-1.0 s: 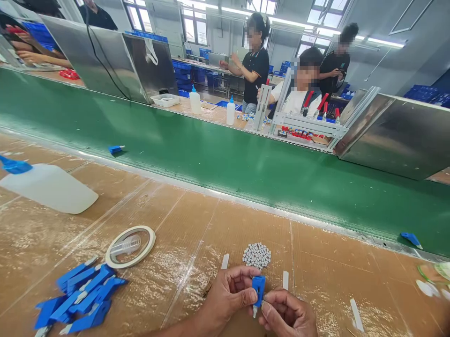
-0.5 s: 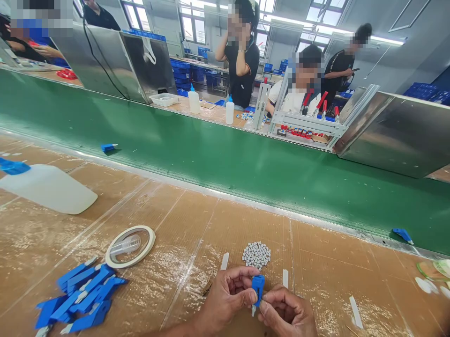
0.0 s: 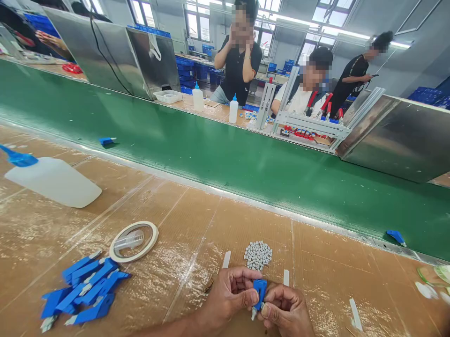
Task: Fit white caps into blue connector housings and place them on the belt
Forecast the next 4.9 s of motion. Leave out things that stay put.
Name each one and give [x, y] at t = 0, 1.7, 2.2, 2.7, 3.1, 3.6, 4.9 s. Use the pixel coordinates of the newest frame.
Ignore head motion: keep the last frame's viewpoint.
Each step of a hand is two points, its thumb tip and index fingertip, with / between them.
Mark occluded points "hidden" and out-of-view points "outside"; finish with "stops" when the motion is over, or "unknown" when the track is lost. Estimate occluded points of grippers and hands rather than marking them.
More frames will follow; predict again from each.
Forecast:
blue connector housing with white tip: [259, 294] [260, 293] [261, 299] [261, 305] [262, 308] [262, 304] [226, 180]
left hand: [258, 296]/[261, 282] [258, 296]/[261, 280] [258, 303]/[263, 288] [257, 309]/[261, 294] [259, 309]/[263, 297] [259, 306]/[261, 291] [241, 174]/[239, 169]

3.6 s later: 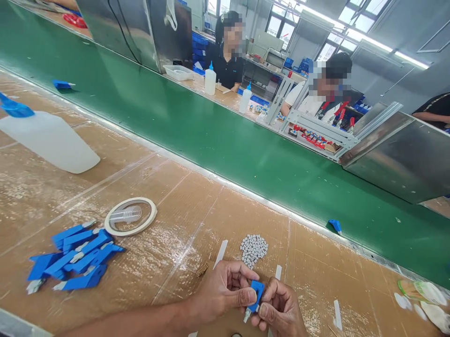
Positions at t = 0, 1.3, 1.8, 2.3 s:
blue connector housing with white tip: [255, 296] [230, 171] [218, 165] [218, 165]
blue connector housing with white tip: [335, 226] [335, 226] [326, 224] [330, 267]
left hand: [257, 298]/[256, 284] [248, 167]/[246, 162] [323, 225]/[317, 217] [311, 256]/[302, 237]

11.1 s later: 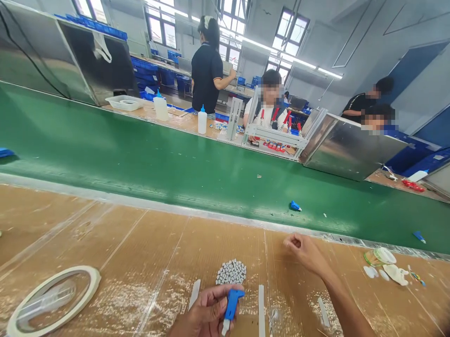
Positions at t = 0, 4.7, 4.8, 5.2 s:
left hand: [225, 297]/[236, 285] [234, 308]/[241, 288] [234, 309]/[241, 288] [235, 313]/[244, 292]

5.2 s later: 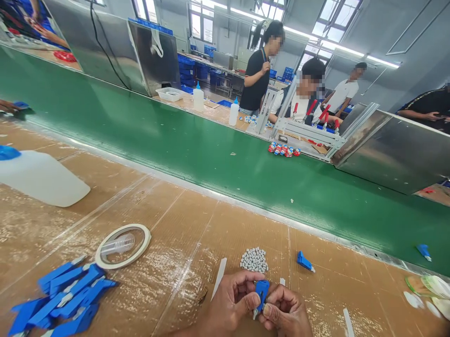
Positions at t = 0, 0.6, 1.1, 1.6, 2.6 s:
blue connector housing with white tip: [261, 295] [265, 284] [241, 222] [228, 186] [228, 186]
blue connector housing with white tip: [304, 261] [304, 261] [304, 261] [305, 265] [260, 283]
left hand: [261, 298]/[267, 282] [263, 276]/[262, 263] [255, 193]/[258, 187] [304, 273]/[309, 276] [269, 290]/[267, 281]
right hand: [266, 309]/[268, 315] [284, 301]/[282, 295] [301, 295]/[294, 296] [334, 282]/[322, 276] outside

